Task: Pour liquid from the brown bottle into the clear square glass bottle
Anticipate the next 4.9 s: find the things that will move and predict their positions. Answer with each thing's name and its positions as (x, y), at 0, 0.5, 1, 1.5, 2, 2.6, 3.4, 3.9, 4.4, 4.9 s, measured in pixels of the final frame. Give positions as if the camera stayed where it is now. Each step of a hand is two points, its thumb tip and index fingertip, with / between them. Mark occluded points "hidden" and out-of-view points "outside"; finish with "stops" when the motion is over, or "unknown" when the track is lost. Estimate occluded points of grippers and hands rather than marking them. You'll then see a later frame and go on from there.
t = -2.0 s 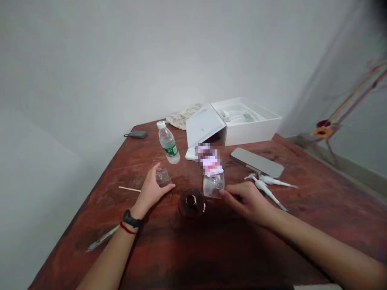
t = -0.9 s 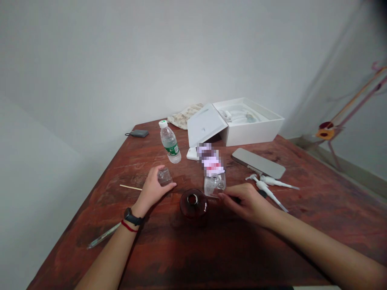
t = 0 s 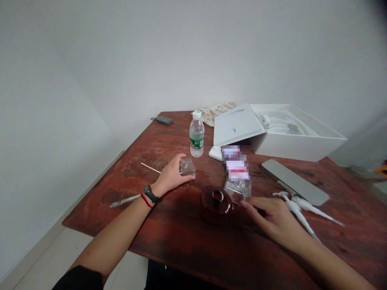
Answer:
right hand: (241, 202)/(255, 221) (238, 204)/(253, 222) (238, 205)/(248, 222) (237, 206)/(246, 222) stops

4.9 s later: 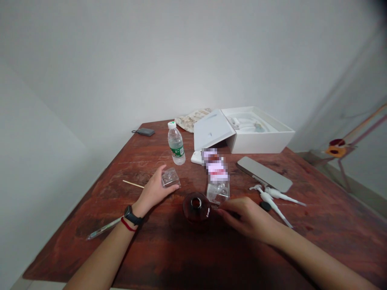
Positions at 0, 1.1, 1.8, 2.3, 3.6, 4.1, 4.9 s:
clear square glass bottle: (170, 179) (173, 177) (232, 175) (237, 183) (232, 193) (226, 202) (223, 215)
round brown bottle: (197, 209) (197, 209) (197, 209) (197, 209) (180, 199) (183, 202) (183, 209)
left hand: (177, 185)/(167, 167) (183, 183)/(173, 165) (252, 197)/(238, 162) (252, 207)/(242, 171) (188, 224)/(191, 187) (193, 230)/(189, 184) (190, 229)/(189, 187)
right hand: (218, 211)/(227, 224) (221, 199)/(227, 213) (232, 194)/(241, 160) (235, 201)/(237, 171) (236, 209)/(228, 176) (230, 225)/(221, 182) (229, 237)/(218, 194)

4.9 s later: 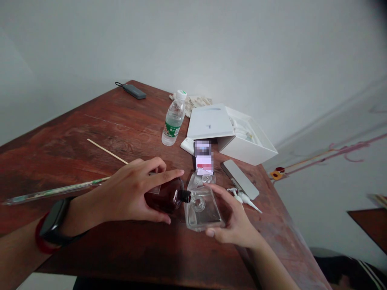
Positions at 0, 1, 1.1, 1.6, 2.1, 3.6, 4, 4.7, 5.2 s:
clear square glass bottle: (204, 209) (208, 209) (209, 209) (211, 207) (212, 206) (214, 202) (213, 197) (209, 191) (210, 192)
round brown bottle: (167, 196) (170, 196) (170, 197) (170, 195) (169, 196) (169, 194) (168, 190) (167, 186) (166, 186)
right hand: (205, 232)/(204, 188) (210, 226)/(210, 185) (210, 227)/(211, 188) (209, 223)/(212, 188) (210, 223)/(212, 186) (211, 220)/(210, 182) (212, 212)/(207, 174) (210, 202)/(205, 169) (209, 203)/(205, 170)

